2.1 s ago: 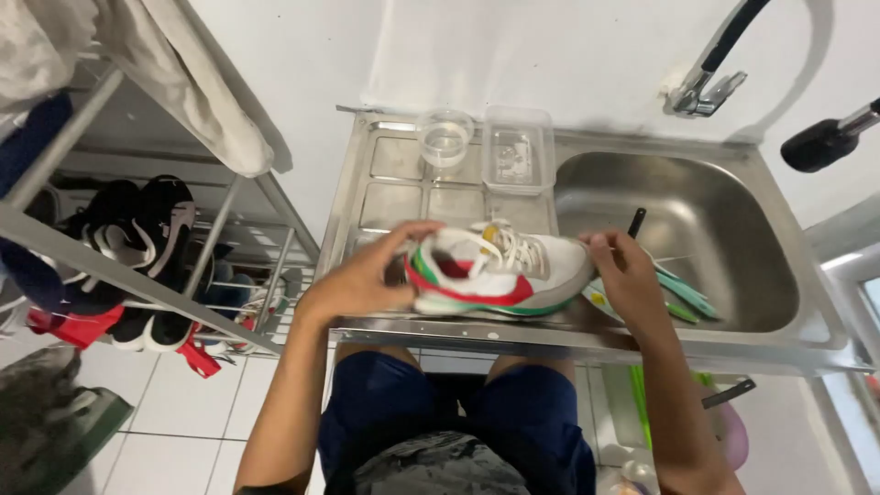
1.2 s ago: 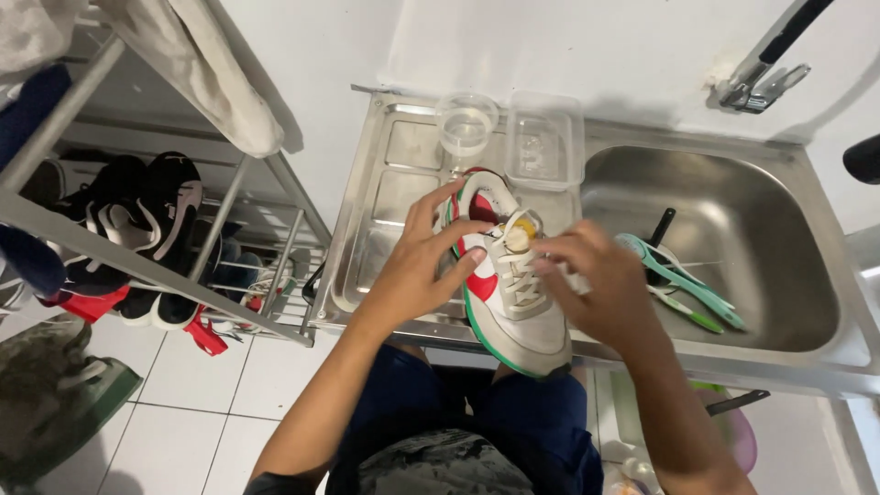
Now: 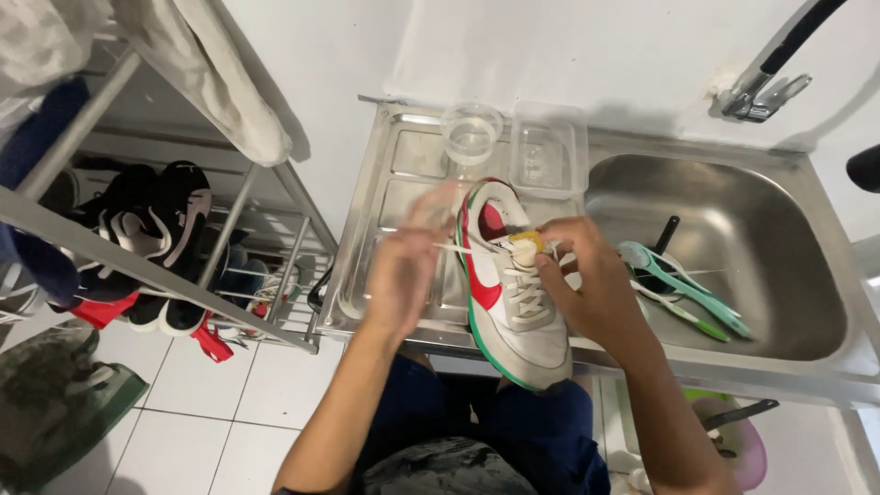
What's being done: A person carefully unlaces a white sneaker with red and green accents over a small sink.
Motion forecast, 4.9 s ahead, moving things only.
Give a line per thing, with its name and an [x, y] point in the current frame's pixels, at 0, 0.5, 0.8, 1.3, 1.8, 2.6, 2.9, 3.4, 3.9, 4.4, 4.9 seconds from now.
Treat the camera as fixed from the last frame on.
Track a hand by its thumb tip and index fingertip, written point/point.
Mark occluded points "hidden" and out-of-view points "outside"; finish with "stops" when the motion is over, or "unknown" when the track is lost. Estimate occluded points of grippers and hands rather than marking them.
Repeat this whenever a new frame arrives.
white sneaker with red and green accents: [512, 286] [512, 289] [509, 287] [511, 291] [507, 294] [518, 303] [514, 304] [516, 303] [513, 305] [514, 310] [519, 314]
white shoelace: [512, 272] [516, 287] [511, 282] [517, 274] [508, 289] [526, 272] [517, 277] [518, 264] [530, 280] [537, 282] [533, 310]
left hand: [421, 229]/[439, 246] [491, 260]/[506, 244] [486, 258]/[489, 252] [485, 259]/[483, 255] [486, 263]/[481, 258] [485, 271]/[485, 271] [485, 270]/[485, 267] [494, 272]/[498, 265] [489, 276]/[488, 270] [522, 299]/[514, 281] [539, 285]/[534, 277]
right hand: [537, 257]/[541, 238] [526, 275]/[519, 260] [514, 256]/[522, 254] [545, 248]/[554, 253] [504, 263]/[501, 258] [590, 228]/[589, 235] [533, 261]/[518, 243] [517, 252]/[521, 260] [607, 229]/[612, 237] [612, 217]/[608, 215] [556, 272]/[543, 264]

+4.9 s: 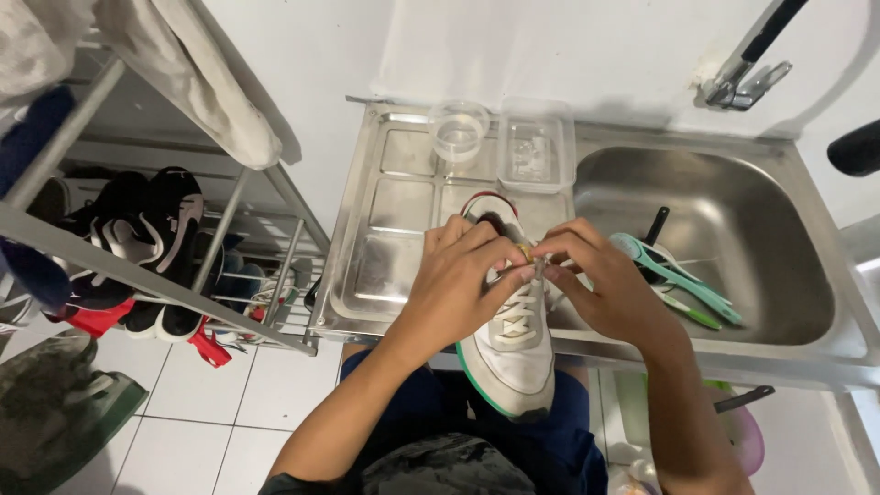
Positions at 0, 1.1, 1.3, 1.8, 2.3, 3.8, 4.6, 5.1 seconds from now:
white sneaker with red and green accents: [507, 308] [494, 311] [489, 312] [490, 312] [487, 312] [493, 314] stops
white shoelace: [517, 302] [500, 309] [495, 291] [500, 310] [498, 306] [504, 291] [489, 277] [499, 276]
left hand: [526, 278]/[520, 271] [504, 266]/[501, 273] [470, 242]/[472, 250] [518, 272]/[522, 263] [501, 252]/[503, 262] [495, 228]/[497, 236] [454, 211]/[457, 206] [462, 221]/[467, 216]
right hand: [543, 264]/[530, 257] [532, 275]/[529, 286] [534, 280]/[527, 290] [539, 280]/[533, 278] [538, 280]/[528, 276] [548, 273]/[539, 273] [553, 273]/[543, 257] [538, 267]/[532, 274]

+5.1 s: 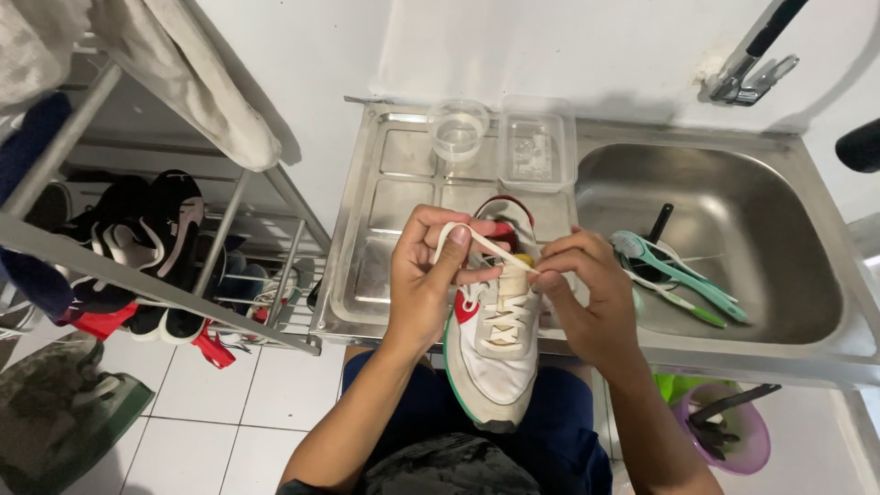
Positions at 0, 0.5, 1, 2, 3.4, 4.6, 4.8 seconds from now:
white sneaker with red and green accents: [495, 319] [495, 319] [497, 317] [500, 314] [518, 293] [512, 287] [505, 292]
white shoelace: [500, 281] [497, 271] [506, 317] [502, 307] [527, 300] [533, 276] [514, 292]
left hand: [462, 226]/[468, 220] [454, 231]/[456, 200] [499, 299]/[496, 282] [472, 272]/[476, 280] [487, 254]/[497, 266] [482, 254]/[491, 264] [479, 253]/[488, 262]
right hand: [541, 271]/[534, 278] [553, 253]/[554, 244] [520, 304]/[517, 285] [500, 307]/[498, 296] [518, 265]/[524, 269] [587, 225]/[597, 207] [525, 269]/[506, 260]

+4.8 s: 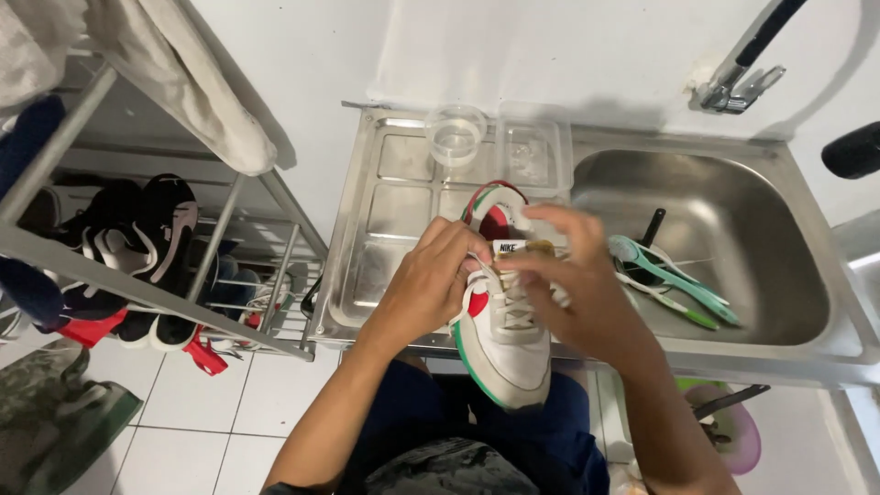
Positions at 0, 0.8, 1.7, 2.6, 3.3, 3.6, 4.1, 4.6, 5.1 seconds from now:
white shoelace: [514, 297] [528, 270] [510, 284] [524, 292] [518, 300] [513, 303] [516, 303] [516, 307] [516, 313]
left hand: [479, 258]/[488, 267] [478, 265]/[485, 270] [485, 265]/[488, 270] [537, 301]/[534, 277] [509, 284]/[523, 262] [503, 280]/[524, 248] [501, 282]/[522, 273] [532, 283]/[531, 275] [530, 272]/[531, 272]
right hand: [524, 274]/[506, 265] [599, 215]/[594, 217] [509, 277]/[514, 276] [513, 231]/[504, 194] [509, 206]/[511, 211] [521, 292]/[534, 272] [547, 286]/[535, 269] [551, 270]/[542, 259] [530, 288]/[539, 267]

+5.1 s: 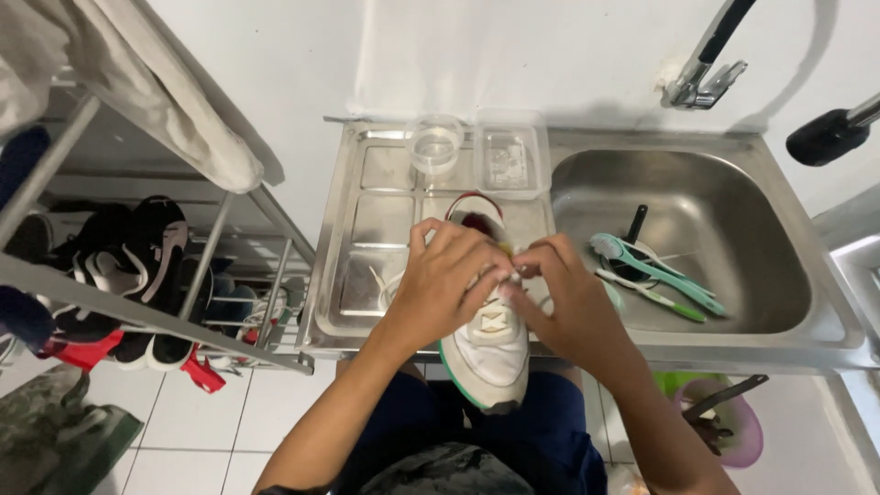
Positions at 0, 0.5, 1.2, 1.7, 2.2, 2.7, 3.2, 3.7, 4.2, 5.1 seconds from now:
white sneaker with red and green accents: [484, 305] [485, 304] [484, 306] [484, 304] [484, 303] [484, 303] [484, 301] [471, 290] [482, 289] [493, 293]
white shoelace: [494, 313] [495, 305] [523, 301] [519, 304] [501, 303] [504, 306] [502, 298] [491, 299] [480, 273] [481, 264]
left hand: [505, 273]/[506, 272] [489, 270]/[495, 243] [499, 284]/[504, 274] [498, 290]/[496, 287] [484, 278]/[487, 275] [503, 283]/[513, 273] [489, 267]/[485, 263] [494, 283]/[486, 279] [402, 214]/[407, 223] [392, 207]/[401, 176]
right hand: [507, 288]/[515, 267] [512, 275]/[526, 280] [603, 275]/[567, 308] [505, 304]/[505, 271] [515, 307]/[513, 273] [543, 309]/[518, 269] [539, 312]/[523, 272] [523, 315]/[507, 278] [531, 305]/[522, 278] [543, 278]/[537, 284]

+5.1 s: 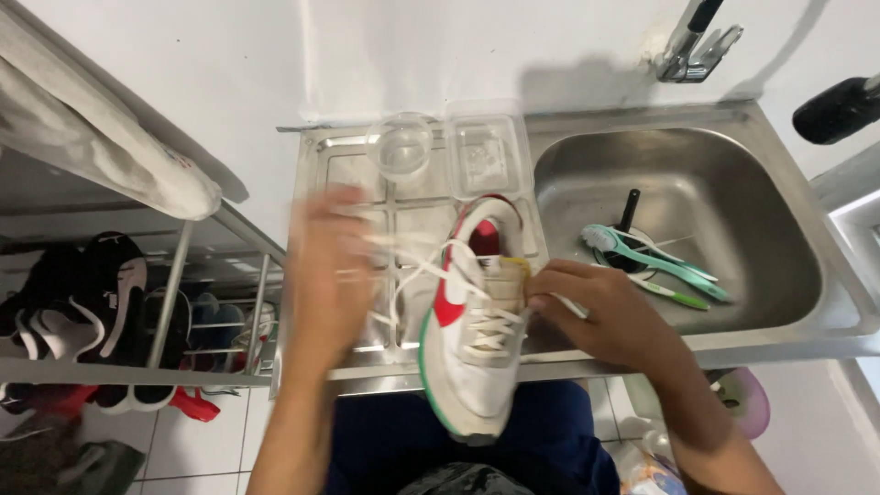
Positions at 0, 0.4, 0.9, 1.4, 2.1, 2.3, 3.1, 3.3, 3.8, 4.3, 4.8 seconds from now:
white sneaker with red and green accents: [477, 319] [466, 321] [466, 320] [470, 318] [468, 318] [467, 319] [458, 322] [461, 320] [462, 320] [470, 317] [462, 320]
white shoelace: [461, 289] [473, 323] [479, 325] [482, 326] [497, 322] [483, 330] [475, 327] [470, 337] [470, 343] [478, 338] [472, 336]
left hand: [349, 242]/[356, 204] [430, 299]/[457, 271] [449, 302]/[441, 296] [453, 297]/[448, 294] [445, 291]/[455, 287] [451, 288]/[456, 290] [446, 295]/[443, 294] [459, 306]/[450, 293] [451, 314]/[457, 311] [458, 319]/[457, 316] [462, 329]/[445, 318]
right hand: [531, 298]/[525, 303] [499, 309]/[502, 300] [524, 316]/[529, 321] [521, 319]/[552, 328] [583, 304]/[575, 319] [516, 330]/[515, 316] [563, 305]/[556, 291] [477, 335]/[463, 299] [487, 345]/[469, 327] [474, 297]/[474, 241] [498, 290]/[491, 288]

